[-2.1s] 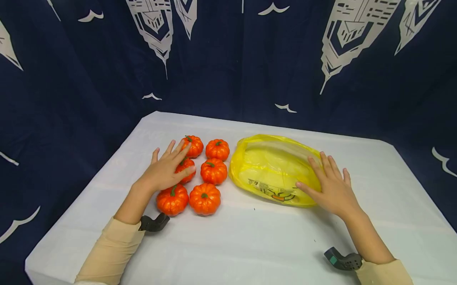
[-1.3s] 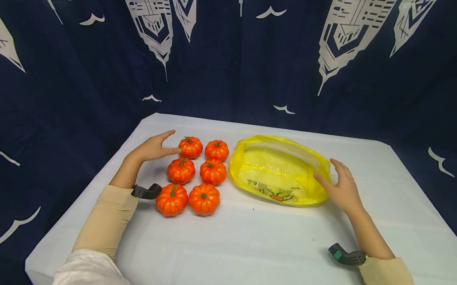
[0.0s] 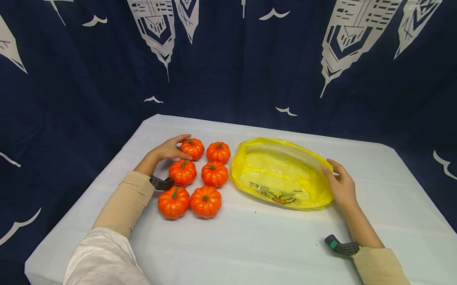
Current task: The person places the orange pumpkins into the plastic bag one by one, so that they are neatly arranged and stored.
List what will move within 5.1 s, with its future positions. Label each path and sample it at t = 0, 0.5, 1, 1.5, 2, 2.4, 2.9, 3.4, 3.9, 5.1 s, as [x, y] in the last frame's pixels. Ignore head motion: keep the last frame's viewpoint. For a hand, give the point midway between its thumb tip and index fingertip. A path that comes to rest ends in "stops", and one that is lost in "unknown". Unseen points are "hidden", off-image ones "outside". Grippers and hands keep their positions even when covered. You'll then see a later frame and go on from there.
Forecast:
small orange pumpkin: [192, 149] [191, 146] [195, 137] [218, 136] [240, 143] [259, 149] [278, 158] [290, 165] [296, 167] [302, 162]
left hand: [196, 146] [194, 143] [199, 136] [221, 133] [244, 141] [263, 147] [283, 156] [295, 164] [301, 164] [306, 161]

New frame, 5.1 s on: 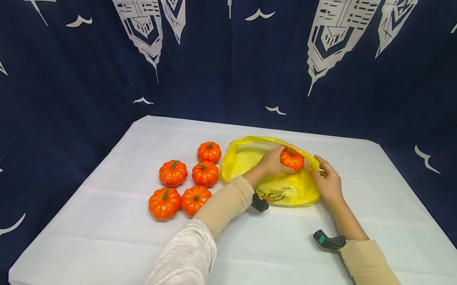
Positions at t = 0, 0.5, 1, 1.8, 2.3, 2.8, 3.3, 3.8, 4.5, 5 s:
left hand: [295, 158] [297, 159] [297, 159] [296, 150] [278, 151] [241, 145] [206, 143] [184, 155] [176, 167] [178, 170]

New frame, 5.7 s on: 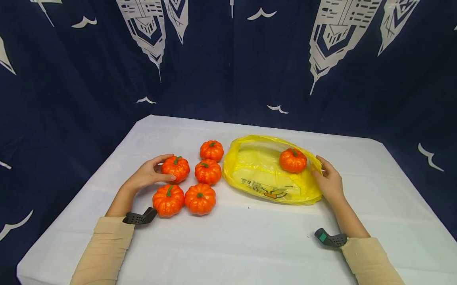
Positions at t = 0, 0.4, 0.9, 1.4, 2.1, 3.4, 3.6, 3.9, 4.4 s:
small orange pumpkin: [176, 169] [180, 160] [207, 153] [235, 152] [260, 164] [268, 151] stops
left hand: [180, 165] [184, 157] [210, 150] [239, 148] [266, 159] [271, 149] stops

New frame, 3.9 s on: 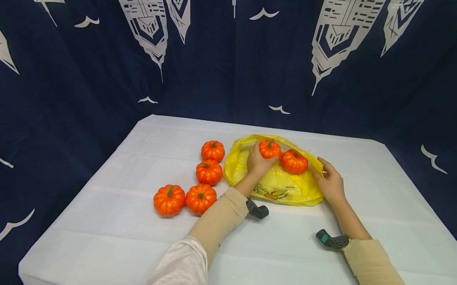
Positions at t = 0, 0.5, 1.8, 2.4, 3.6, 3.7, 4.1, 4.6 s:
left hand: [273, 148] [275, 150] [286, 151] [289, 154] [201, 158] [193, 160] [174, 176] [175, 187]

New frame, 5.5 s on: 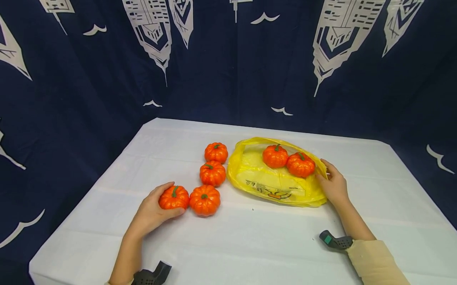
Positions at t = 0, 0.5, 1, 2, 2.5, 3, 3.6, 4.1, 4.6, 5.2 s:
small orange pumpkin: [174, 199] [174, 181] [192, 160] [231, 149] [247, 151] [257, 153] [256, 150] [253, 152] stops
left hand: [184, 194] [184, 176] [202, 157] [240, 145] [255, 146] [266, 149] [265, 147] [262, 148] [259, 149] [258, 144]

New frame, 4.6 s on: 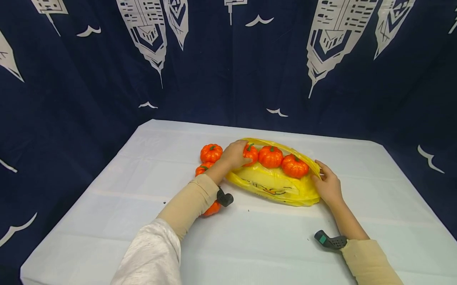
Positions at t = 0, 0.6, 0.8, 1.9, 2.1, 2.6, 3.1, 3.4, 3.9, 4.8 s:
small orange pumpkin: [211, 154] [211, 154] [211, 154] [211, 154] [211, 154] [211, 154] [211, 154] [211, 154] [210, 149] [229, 143]
left hand: [255, 150] [254, 145] [249, 142] [210, 149] [209, 149] [209, 151] [214, 151] [214, 151] [213, 146] [232, 140]

